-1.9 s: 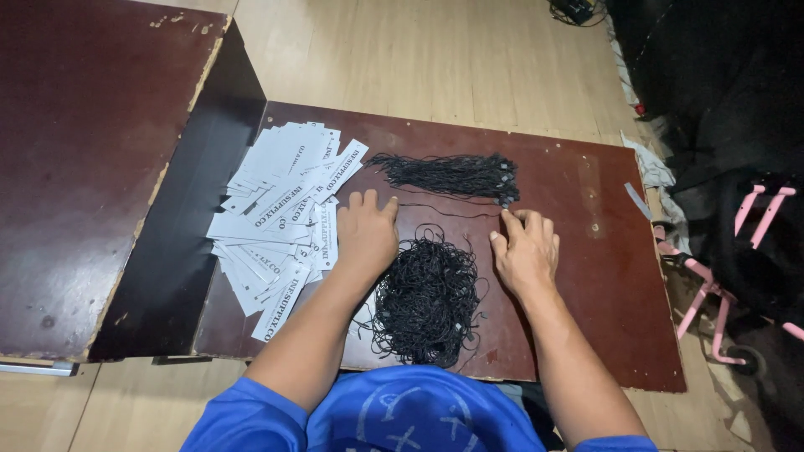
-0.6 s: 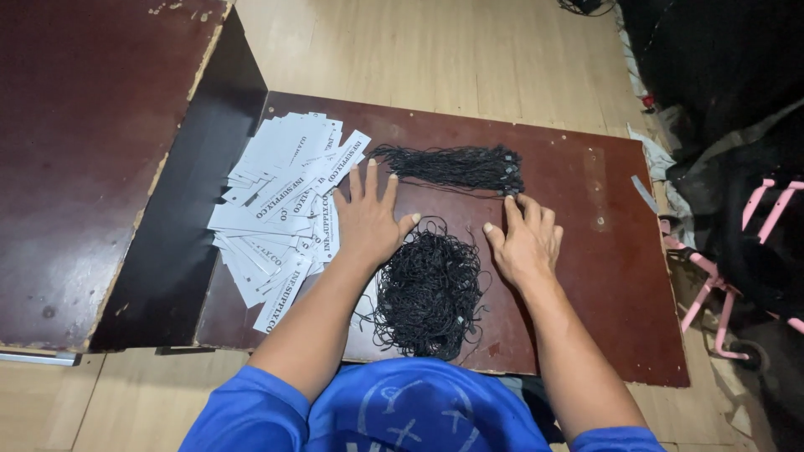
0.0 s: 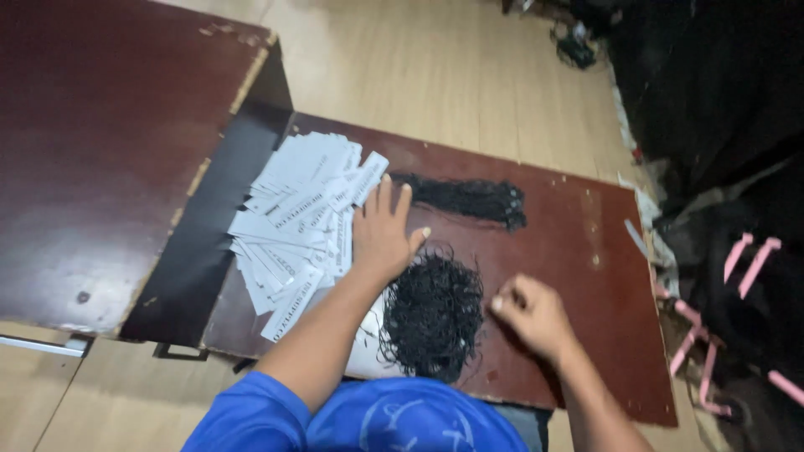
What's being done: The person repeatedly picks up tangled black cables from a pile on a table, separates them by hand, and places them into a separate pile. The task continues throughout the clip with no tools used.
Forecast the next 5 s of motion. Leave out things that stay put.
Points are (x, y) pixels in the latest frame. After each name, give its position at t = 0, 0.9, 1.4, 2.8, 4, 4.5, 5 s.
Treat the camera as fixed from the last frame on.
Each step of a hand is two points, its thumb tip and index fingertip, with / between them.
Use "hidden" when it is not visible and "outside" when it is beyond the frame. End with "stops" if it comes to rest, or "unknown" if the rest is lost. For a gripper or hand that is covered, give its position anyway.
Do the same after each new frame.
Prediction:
thin black cable: hidden hidden (495, 248) (456, 229) stops
left hand: (427, 230)/(405, 186) (460, 244)/(466, 216) (478, 271)/(483, 277) (411, 220)/(402, 222) (404, 235)/(407, 218) (405, 235)/(408, 221) (411, 234)/(408, 213)
right hand: (496, 304)/(502, 297) (486, 293)/(494, 302) (527, 237)/(520, 234) (506, 243)/(509, 238) (511, 254)/(509, 244) (506, 257)/(507, 253) (509, 254)/(509, 246)

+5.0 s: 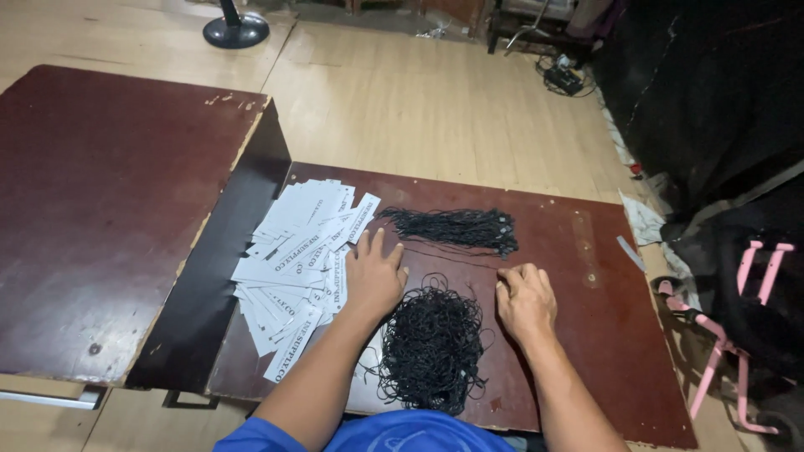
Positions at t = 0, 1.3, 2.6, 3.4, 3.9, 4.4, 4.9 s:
left hand: (402, 269)/(399, 249) (440, 286)/(438, 265) (441, 284)/(439, 266) (442, 308)/(441, 295) (420, 296)/(433, 290) (432, 300)/(436, 292) (432, 298)/(435, 290)
right hand: (500, 285)/(500, 276) (482, 280)/(480, 266) (477, 285)/(468, 269) (471, 317)/(473, 311) (477, 303)/(478, 311) (484, 295)/(476, 288) (470, 316)/(469, 310)

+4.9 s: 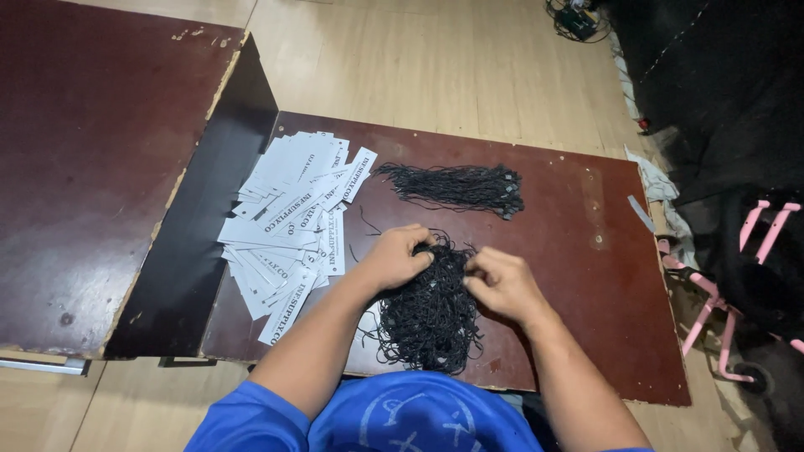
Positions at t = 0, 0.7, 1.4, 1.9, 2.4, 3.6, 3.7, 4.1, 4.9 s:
thin black cable: hidden (473, 251) (479, 259) (480, 264) (463, 256) (481, 236) (480, 238) (479, 244) (475, 233)
left hand: (429, 260)/(432, 252) (429, 243)/(451, 238) (461, 286)/(454, 282) (418, 231)/(402, 232) (471, 286)/(477, 253) (447, 249)/(452, 248) (445, 251)/(447, 251) (440, 252)/(437, 250) (430, 241)/(427, 244)
right hand: (468, 278)/(467, 272) (488, 249)/(483, 243) (503, 239)/(502, 234) (509, 238)/(508, 233) (472, 258)/(469, 252) (520, 232)/(521, 229) (522, 232)/(522, 231) (523, 231)/(526, 227) (527, 231)/(529, 227)

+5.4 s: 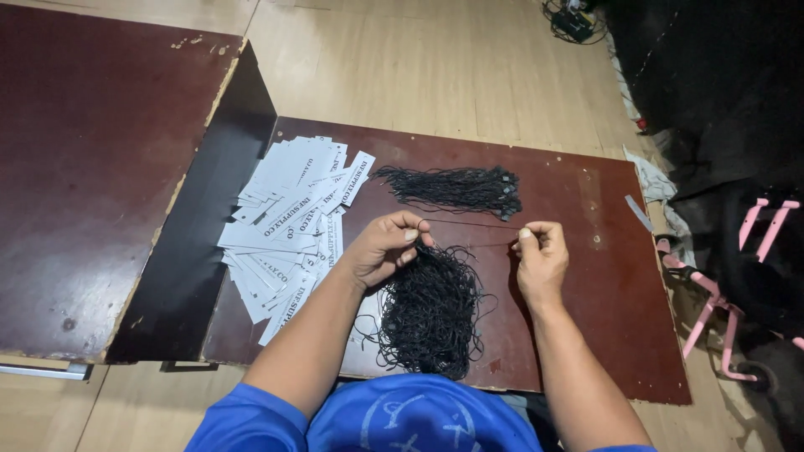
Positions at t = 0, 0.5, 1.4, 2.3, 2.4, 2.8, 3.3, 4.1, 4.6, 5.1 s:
thin black cable: (470, 225) (467, 230) (458, 226) (451, 230) (452, 230) (453, 212) (452, 212) hidden hidden hidden
left hand: (418, 234)/(424, 228) (417, 227)/(423, 216) (410, 222)/(404, 223) (396, 236)/(397, 222) (399, 234)/(399, 217) (415, 227)/(398, 206) (416, 231)/(396, 200) (428, 239)/(431, 235) (438, 263)/(444, 250) (437, 265)/(445, 253)
right hand: (525, 232)/(528, 228) (514, 235)/(511, 231) (515, 235)/(513, 231) (507, 246)/(501, 239) (506, 246)/(503, 237) (500, 243)/(508, 227) (501, 241)/(503, 225) (479, 254)/(473, 245) (445, 277)/(444, 265) (467, 261)/(463, 261)

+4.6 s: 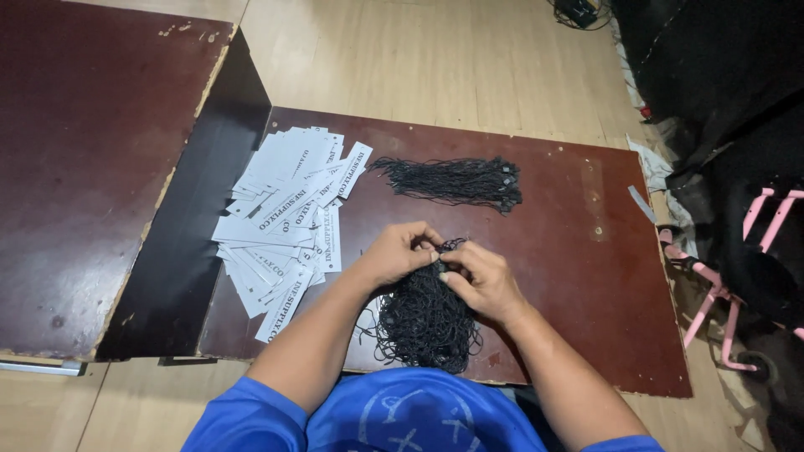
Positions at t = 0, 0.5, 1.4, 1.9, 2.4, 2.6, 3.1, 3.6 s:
thin black cable: hidden (452, 251) (465, 249) (473, 254) (466, 230) (462, 229) (464, 241) (458, 231)
left hand: (436, 257)/(442, 244) (435, 258)/(443, 246) (445, 250)/(448, 251) (464, 270)/(462, 267) (432, 231)/(434, 233) (427, 229)/(429, 234) (431, 266)/(433, 257) (426, 243)/(421, 242)
right hand: (443, 272)/(442, 259) (465, 255)/(461, 255) (486, 243)/(486, 242) (489, 238)/(486, 235) (505, 227)/(499, 226) (504, 227)/(499, 226) (497, 237)/(494, 232) (499, 232)/(499, 228)

